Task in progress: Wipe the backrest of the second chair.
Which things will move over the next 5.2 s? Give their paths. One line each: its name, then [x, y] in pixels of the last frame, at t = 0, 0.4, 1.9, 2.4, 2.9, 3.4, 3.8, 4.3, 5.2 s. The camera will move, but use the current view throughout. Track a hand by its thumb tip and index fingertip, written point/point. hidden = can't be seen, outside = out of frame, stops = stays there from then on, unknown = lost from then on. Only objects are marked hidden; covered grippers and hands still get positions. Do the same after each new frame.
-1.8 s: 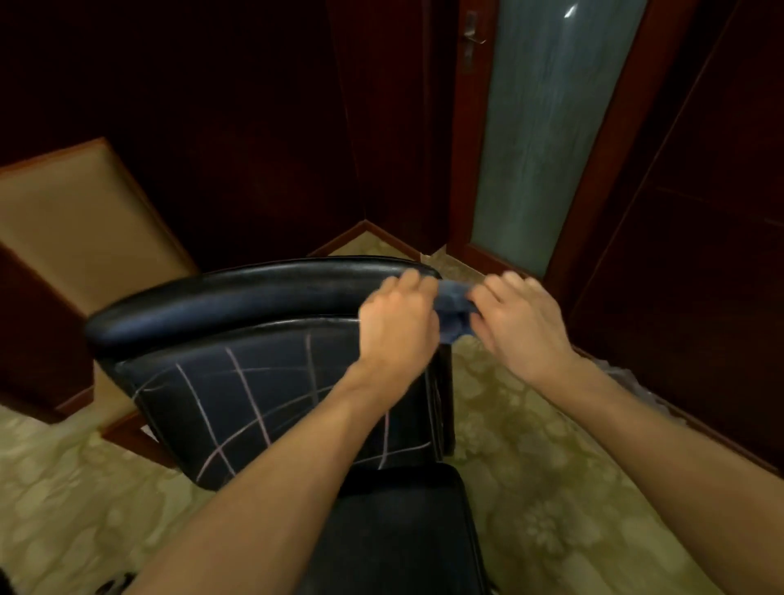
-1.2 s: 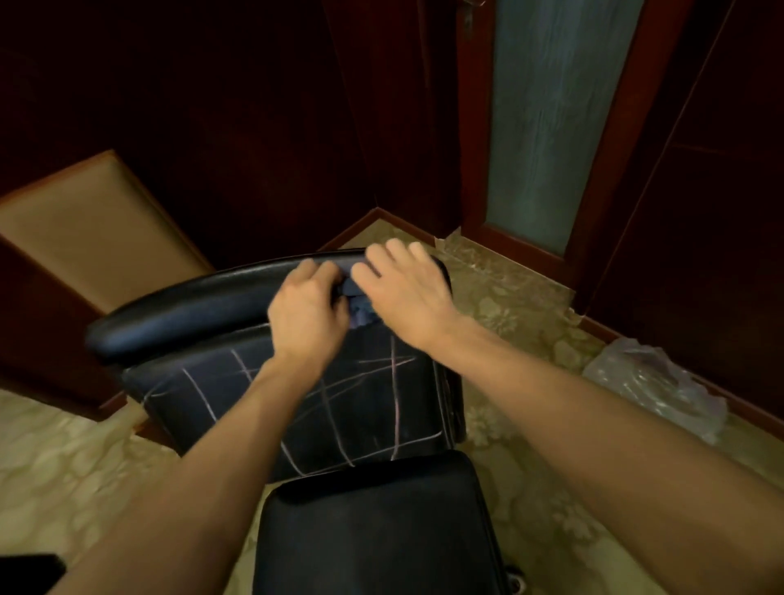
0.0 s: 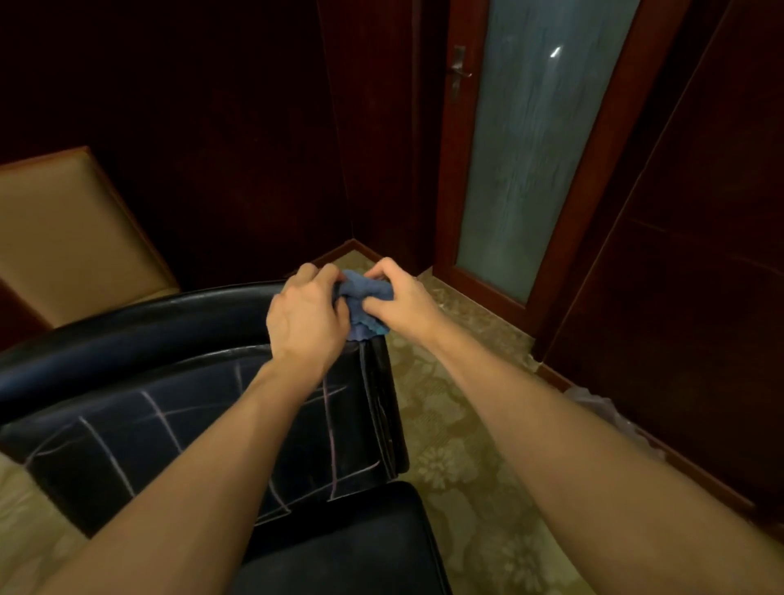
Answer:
blue cleaning cloth: [361, 303] [382, 316] [691, 592] outside outside outside outside outside outside
left hand: [338, 298]/[336, 283] [355, 305]/[361, 285] outside/[656, 550] outside outside outside outside outside outside
right hand: [368, 303]/[368, 288] [387, 309]/[388, 295] outside/[723, 592] outside outside outside outside outside outside

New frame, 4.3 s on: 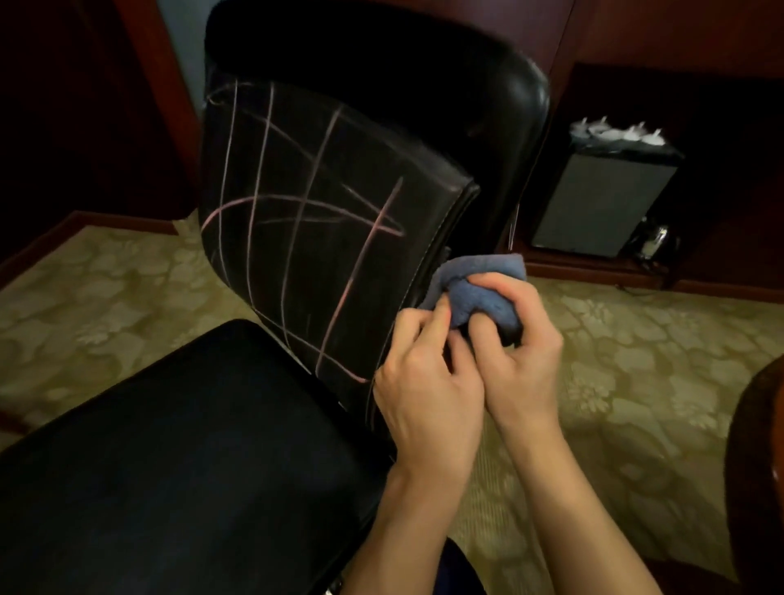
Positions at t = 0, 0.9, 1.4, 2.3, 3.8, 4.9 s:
blue cleaning cloth: [473, 294] [466, 282] [446, 332] [426, 402] [419, 471] [410, 462]
left hand: [453, 327]/[450, 295] [455, 325]/[458, 309] [432, 367]/[437, 345] [419, 438]/[422, 419] [410, 490]/[414, 477] [396, 476]/[400, 457]
right hand: [472, 314]/[474, 280] [473, 302]/[461, 265] [452, 346]/[436, 315] [427, 415]/[422, 383] [426, 476]/[424, 456] [423, 466]/[421, 453]

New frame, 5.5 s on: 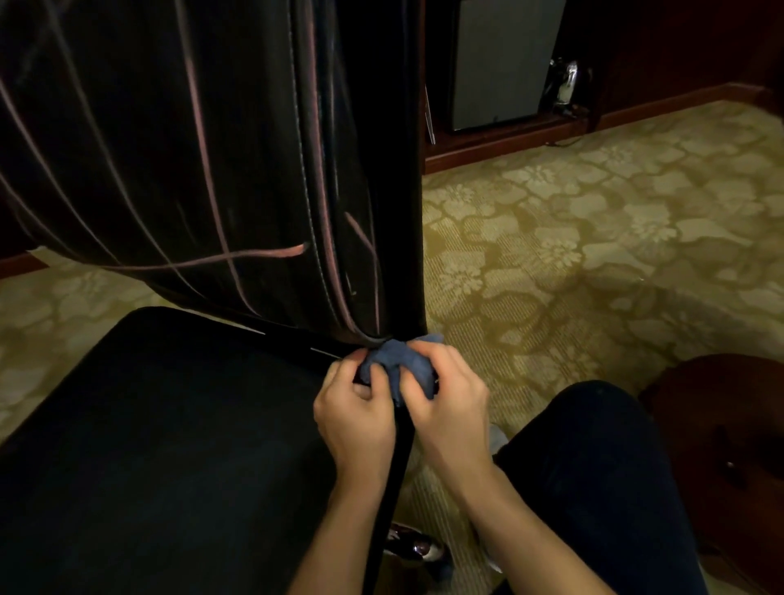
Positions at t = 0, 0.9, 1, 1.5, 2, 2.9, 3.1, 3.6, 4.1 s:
blue cleaning cloth: [398, 366] [400, 386] [396, 390] [388, 404] [364, 374] [352, 346] [316, 281] [334, 315] [293, 27]
left hand: [372, 363]/[370, 350] [373, 387]/[366, 372] [370, 387]/[355, 366] [355, 387]/[352, 370] [348, 378]/[319, 337] [334, 353]/[318, 339] [292, 279]/[267, 270] [318, 315]/[304, 302] outside
right hand: [407, 371]/[406, 348] [414, 368]/[407, 361] [412, 367]/[406, 359] [409, 356]/[406, 330] [379, 373]/[400, 296] [383, 322]/[375, 296] [359, 258]/[360, 235] [368, 297]/[365, 287] outside/[368, 35]

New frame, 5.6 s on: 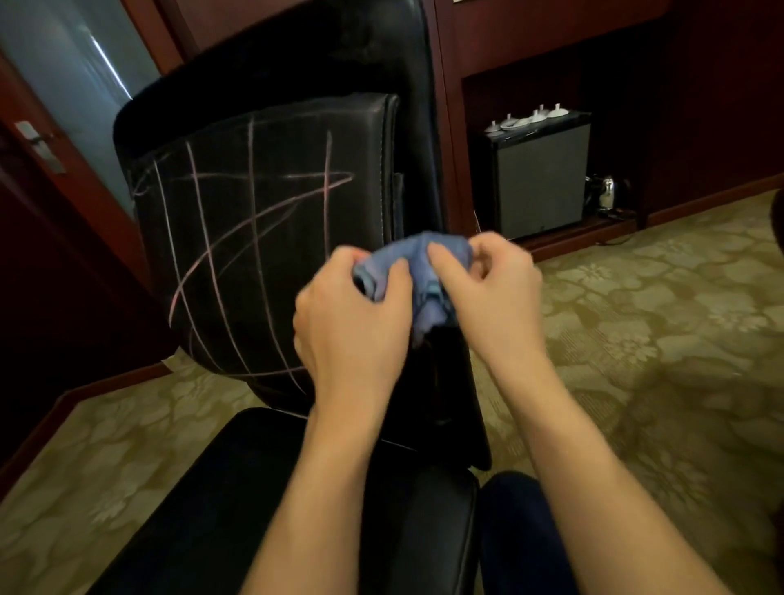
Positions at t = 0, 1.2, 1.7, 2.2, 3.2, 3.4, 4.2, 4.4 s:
blue cleaning cloth: [416, 276] [442, 380] [429, 393] [452, 450] [432, 450] [431, 436] [370, 384] [339, 382]
left hand: [397, 255]/[384, 276] [441, 375]/[418, 393] [414, 384]/[399, 409] [442, 445]/[426, 463] [417, 459]/[406, 451] [411, 437]/[404, 430] [354, 393]/[348, 390] [324, 392]/[314, 391]
right hand: [432, 244]/[459, 276] [452, 363]/[476, 388] [447, 365]/[467, 390] [467, 428]/[481, 447] [453, 442]/[459, 437] [454, 432]/[457, 423] [386, 373]/[384, 366] [356, 373]/[356, 372]

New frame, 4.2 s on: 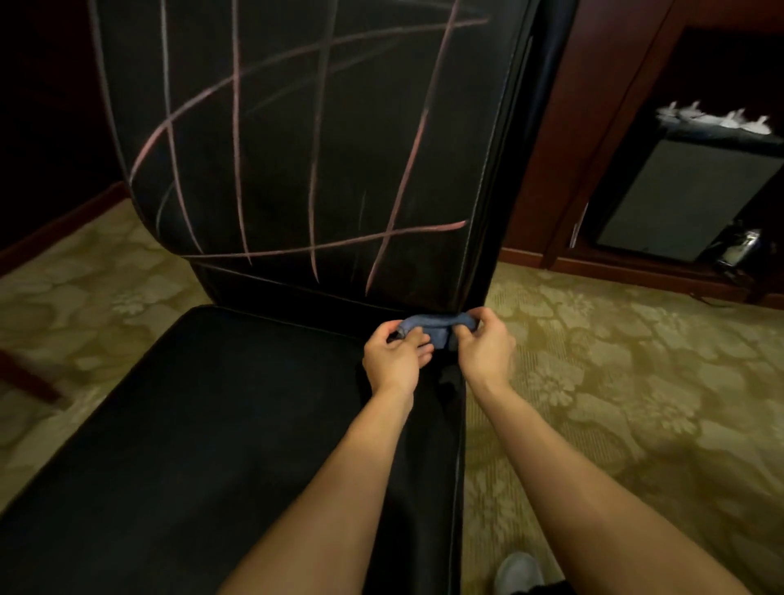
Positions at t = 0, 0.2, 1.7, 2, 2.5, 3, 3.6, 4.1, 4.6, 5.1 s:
blue cleaning cloth: [436, 328] [405, 310] [178, 324] [17, 403] [1, 403] [59, 392] [50, 390] [28, 366] [67, 334] [126, 340]
left hand: [417, 329]/[410, 321] [385, 312]/[375, 306] [163, 337]/[150, 338] outside outside [28, 413]/[22, 404] [16, 409]/[8, 410] outside [29, 355]/[21, 355] [100, 352]/[99, 354]
right hand: [459, 325]/[459, 316] [427, 310]/[428, 309] [201, 315]/[207, 308] [52, 384]/[69, 373] [39, 388]/[61, 378] [90, 378]/[103, 371] [74, 376]/[88, 375] [54, 352]/[55, 347] [103, 325]/[103, 322] [144, 326]/[153, 325]

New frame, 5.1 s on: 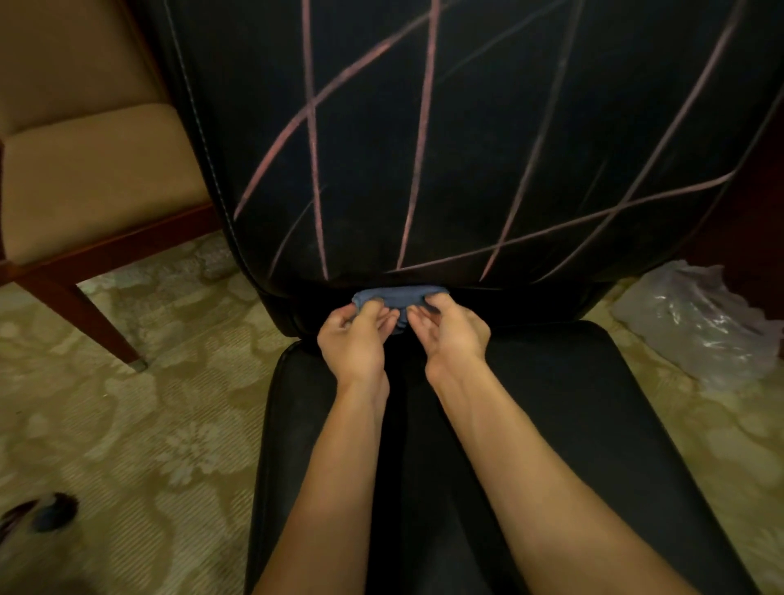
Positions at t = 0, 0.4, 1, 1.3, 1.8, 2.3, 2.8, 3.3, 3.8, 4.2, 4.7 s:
blue cleaning cloth: [399, 301] [427, 293] [474, 282] [471, 297] [514, 283] [549, 290] [561, 290] [636, 271] [704, 262] [737, 273] outside
left hand: [378, 304]/[372, 302] [405, 301]/[398, 300] [452, 289]/[440, 285] [451, 301]/[441, 299] [494, 289]/[483, 283] [534, 292]/[524, 287] [542, 297]/[533, 289] [612, 282]/[603, 275] [671, 278]/[659, 270] [701, 290]/[689, 283] outside
right hand: [422, 297]/[424, 296] [450, 291]/[455, 288] [506, 279]/[509, 277] [499, 292]/[499, 295] [543, 282]/[543, 281] [588, 286]/[587, 284] [587, 290]/[593, 286] [675, 262]/[691, 256] [750, 246]/[767, 227] [768, 260]/[776, 239] outside

